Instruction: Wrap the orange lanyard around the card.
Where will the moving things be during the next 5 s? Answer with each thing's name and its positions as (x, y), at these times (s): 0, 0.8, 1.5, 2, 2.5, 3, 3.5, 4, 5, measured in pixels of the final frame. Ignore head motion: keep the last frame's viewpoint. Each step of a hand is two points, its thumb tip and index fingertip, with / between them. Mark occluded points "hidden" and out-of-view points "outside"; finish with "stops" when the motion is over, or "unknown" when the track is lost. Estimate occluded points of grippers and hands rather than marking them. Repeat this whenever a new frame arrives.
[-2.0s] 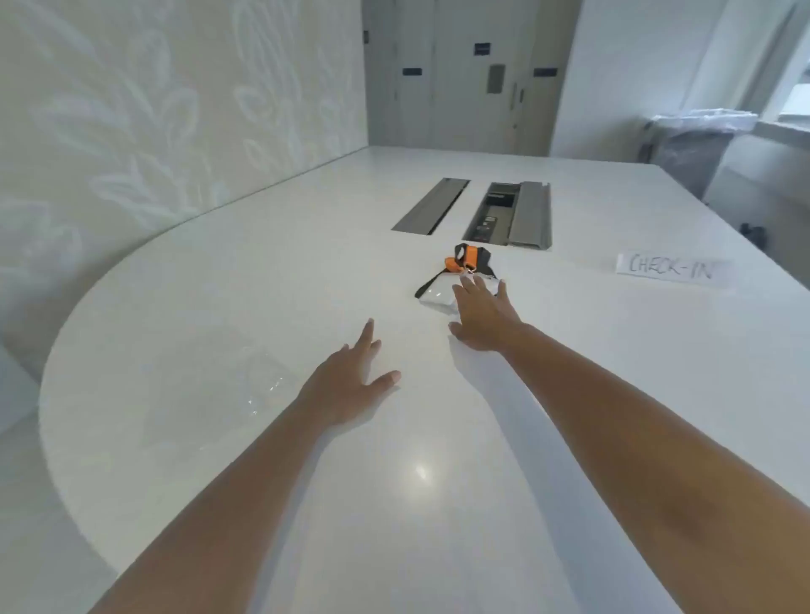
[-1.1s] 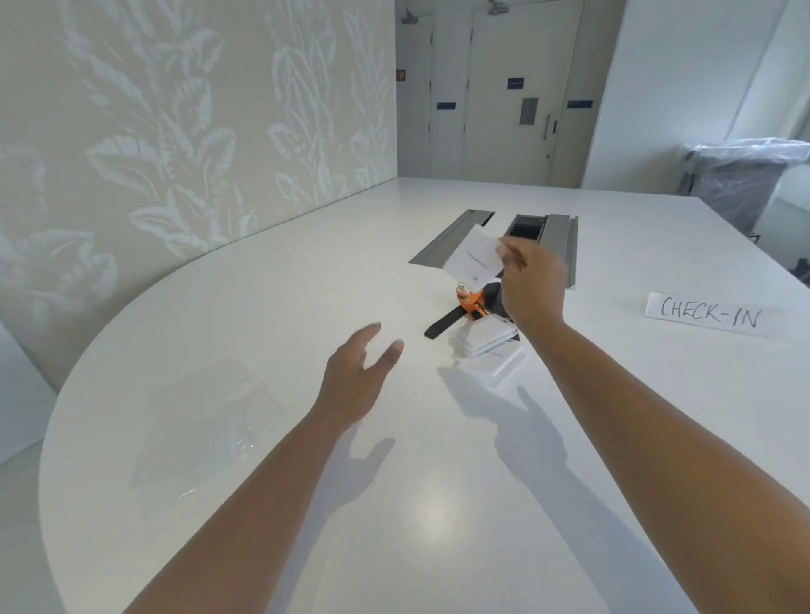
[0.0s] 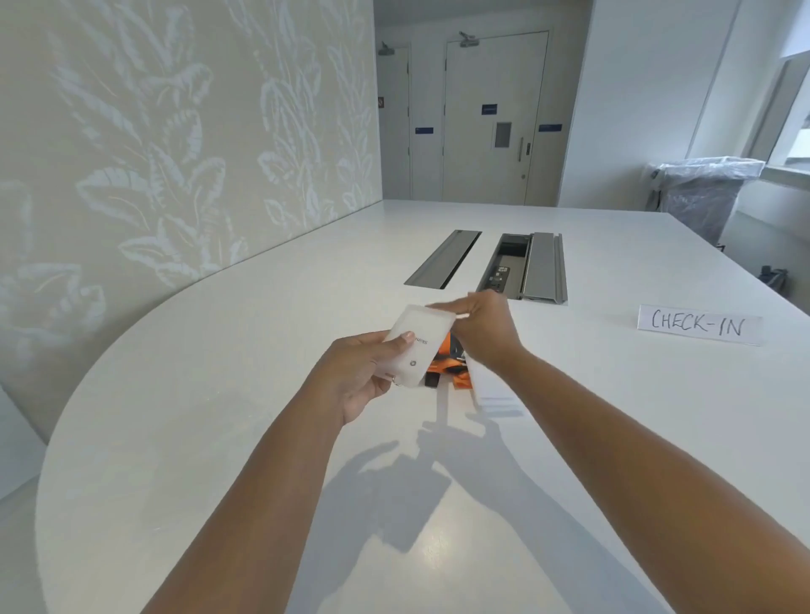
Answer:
white badge card with orange lanyard: (419, 343) (341, 342) (361, 369) (393, 418) (367, 312) (393, 397) (338, 333) (342, 445) (354, 422)
left hand: (413, 339)/(415, 339) (334, 338)/(335, 326) (358, 332)/(344, 354) (377, 376)/(370, 392) (327, 295)/(336, 321) (372, 358)/(365, 377) (300, 314)/(304, 342) (350, 408)/(333, 411) (264, 409)/(235, 432)
right hand: (447, 321)/(430, 312) (435, 380)/(419, 331) (399, 403)/(386, 397) (416, 345)/(425, 352) (377, 383)/(356, 395) (441, 296)/(393, 317) (363, 391)/(356, 409) (341, 412)/(340, 392) (354, 448)/(373, 385)

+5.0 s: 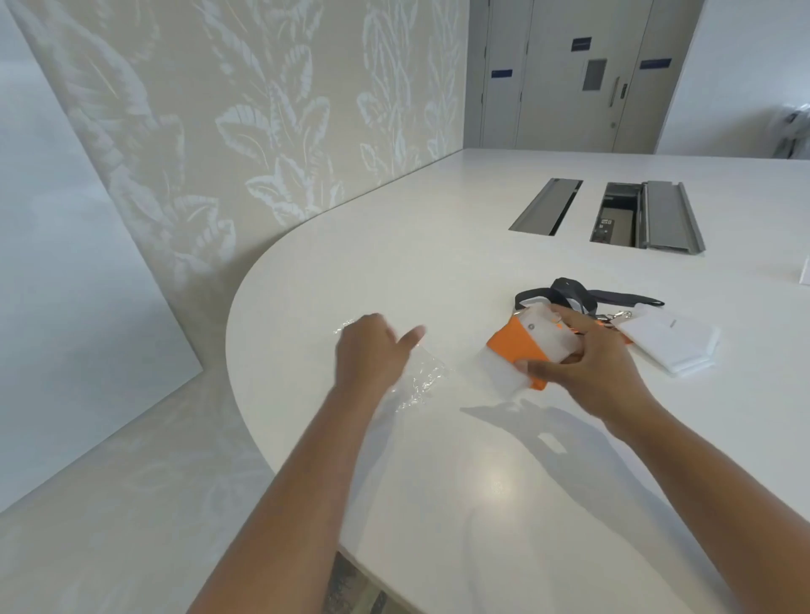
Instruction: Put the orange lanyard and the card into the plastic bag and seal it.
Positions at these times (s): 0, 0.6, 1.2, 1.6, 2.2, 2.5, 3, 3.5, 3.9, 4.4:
white badge card with orange lanyard: (524, 342) (536, 342) (537, 340) (542, 329) (577, 319) (583, 326) (581, 320) (571, 320) (539, 328) (539, 329)
clear plastic bag: (395, 367) (400, 361) (403, 362) (438, 313) (513, 282) (516, 285) (519, 283) (511, 288) (521, 302) (516, 275)
left hand: (425, 327)/(397, 346) (432, 367)/(388, 362) (377, 361)/(382, 354) (439, 312)/(435, 302) (509, 314)/(517, 310) (511, 316)/(518, 308) (514, 321)/(524, 313) (538, 330)/(515, 290) (524, 314)/(511, 304) (524, 318)/(495, 307)
right hand: (520, 367)/(537, 311) (529, 357)/(559, 313) (527, 353)/(556, 317) (536, 342)/(561, 309) (565, 323)/(589, 322) (568, 329)/(594, 327) (570, 322)/(589, 317) (549, 327)/(576, 323) (567, 350)/(559, 336) (569, 329)/(585, 302)

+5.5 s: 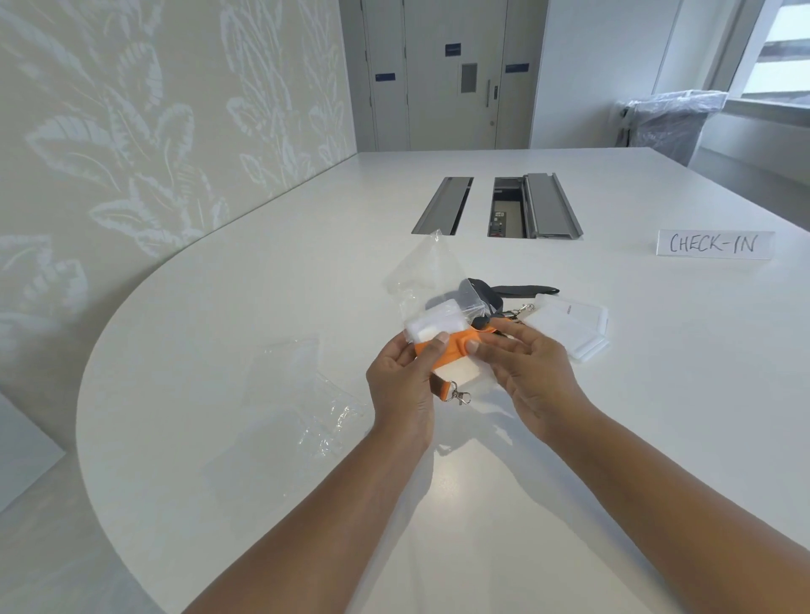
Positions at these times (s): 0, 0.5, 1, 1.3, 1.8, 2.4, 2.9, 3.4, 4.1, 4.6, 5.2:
white badge card with orange lanyard: (448, 343) (471, 344) (460, 337) (454, 331) (453, 328) (440, 324) (444, 309) (454, 301) (463, 296) (445, 329) (429, 360)
clear plastic bag: (428, 284) (463, 318) (462, 294) (440, 295) (439, 290) (428, 297) (441, 295) (455, 292) (461, 294) (453, 333) (446, 370)
left hand: (446, 338)/(438, 331) (458, 344)/(463, 354) (436, 340)/(432, 345) (433, 331)/(418, 323) (427, 334)/(422, 337) (414, 329)/(408, 344) (422, 325)/(412, 326) (443, 351)/(434, 338) (446, 351)/(445, 332) (433, 342)/(442, 342) (440, 362)/(434, 338)
right hand: (468, 350)/(487, 319) (486, 346)/(489, 305) (480, 340)/(484, 335) (472, 348)/(496, 323) (473, 343)/(475, 313) (457, 367)/(462, 311) (464, 362)/(468, 336) (467, 351)/(470, 339) (472, 346)/(483, 343) (470, 360)/(482, 361) (492, 369)/(486, 348)

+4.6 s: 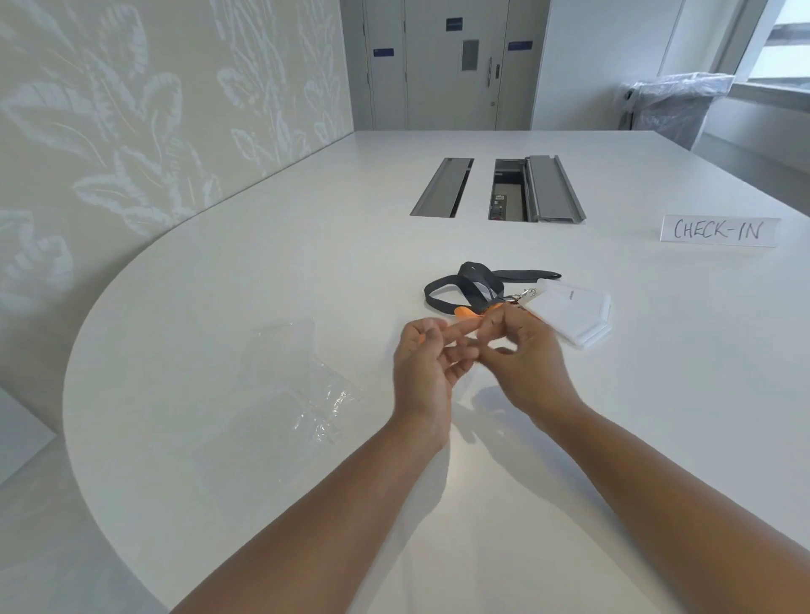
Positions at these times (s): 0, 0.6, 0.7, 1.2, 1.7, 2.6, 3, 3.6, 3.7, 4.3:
white badge card with orange lanyard: (446, 313) (428, 345) (440, 347) (475, 351) (460, 315) (448, 293) (429, 278) (459, 306) (458, 305) (454, 328)
clear plastic bag: (454, 318) (445, 356) (447, 354) (475, 351) (458, 321) (447, 294) (429, 276) (459, 309) (458, 307) (454, 328)
left hand: (433, 327)/(442, 327) (439, 347)/(433, 323) (464, 370)/(439, 335) (466, 353)/(464, 334) (446, 333)/(456, 310) (438, 332)/(433, 332) (427, 334)/(424, 326) (439, 326)/(438, 334) (440, 329)/(438, 333) (424, 324)/(438, 334)
right hand: (471, 346)/(484, 347) (492, 355)/(487, 333) (489, 360)/(481, 331) (468, 362)/(456, 329) (488, 333)/(485, 316) (485, 325)/(488, 309) (492, 307)/(484, 310) (490, 324)/(491, 335) (492, 325)/(493, 335) (487, 323)/(483, 324)

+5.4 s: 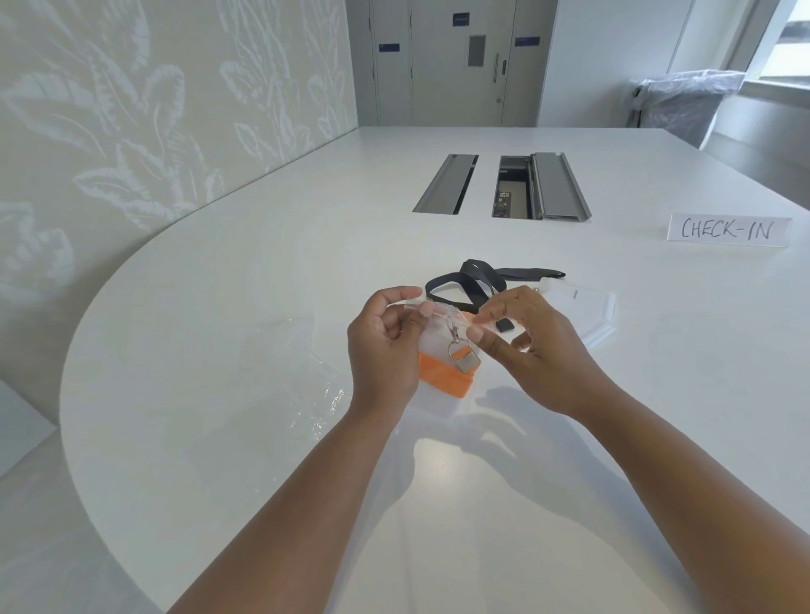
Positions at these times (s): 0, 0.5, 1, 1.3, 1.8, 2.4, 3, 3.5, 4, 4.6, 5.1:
white badge card with orange lanyard: (444, 368) (449, 380) (451, 389) (456, 390) (454, 389) (452, 386) (455, 389) (462, 399) (469, 406) (462, 416) (478, 424)
clear plastic bag: (444, 363) (447, 377) (449, 387) (454, 391) (453, 388) (452, 384) (455, 388) (462, 399) (469, 408) (462, 417) (479, 427)
left hand: (426, 305)/(422, 295) (433, 312)/(437, 301) (445, 315)/(444, 309) (450, 315)/(446, 305) (431, 321)/(435, 313) (415, 316)/(424, 299) (432, 314)/(431, 302) (454, 331)/(449, 348) (457, 333)/(456, 344) (462, 354)/(464, 358) (466, 357)/(462, 361)
right hand: (476, 328)/(477, 327) (472, 335)/(466, 339) (469, 335)/(458, 334) (472, 336)/(466, 340) (494, 351)/(493, 318) (503, 343)/(504, 299) (488, 337)/(490, 349) (486, 337)/(488, 350) (477, 342)/(483, 357) (466, 349)/(470, 361) (498, 366)/(477, 358)

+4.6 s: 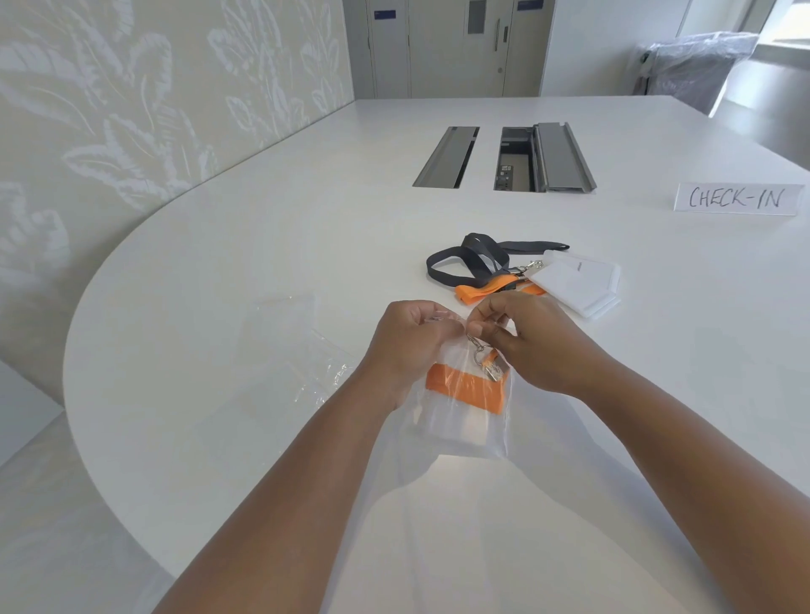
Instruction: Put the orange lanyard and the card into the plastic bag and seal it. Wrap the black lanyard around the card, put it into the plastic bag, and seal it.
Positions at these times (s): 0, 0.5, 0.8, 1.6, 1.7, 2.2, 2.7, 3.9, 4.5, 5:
white badge card with orange lanyard: (466, 389) (482, 396) (481, 387) (459, 386) (455, 382) (449, 376) (451, 375) (510, 371) stops
clear plastic bag: (466, 390) (484, 400) (481, 388) (456, 386) (453, 382) (447, 376) (449, 375) (512, 372) stops
white badge card with black lanyard: (576, 280) (576, 280) (576, 280) (576, 280) (576, 280) (576, 280) (576, 280) (569, 273) (535, 248) (492, 284)
left hand: (465, 327)/(467, 331) (469, 330)/(465, 334) (448, 329)/(445, 318) (438, 317)/(427, 291) (433, 316)/(422, 290) (424, 312)/(413, 286) (428, 308)/(417, 282) (479, 331)/(458, 316) (474, 294)/(474, 300) (471, 299)/(486, 298)
right hand: (469, 322)/(474, 334) (501, 338)/(480, 331) (505, 342)/(478, 326) (509, 351)/(472, 306) (500, 345)/(473, 305) (514, 342)/(481, 297) (485, 324)/(482, 332) (553, 307)/(567, 275) (571, 255)/(554, 246) (494, 294)/(498, 242)

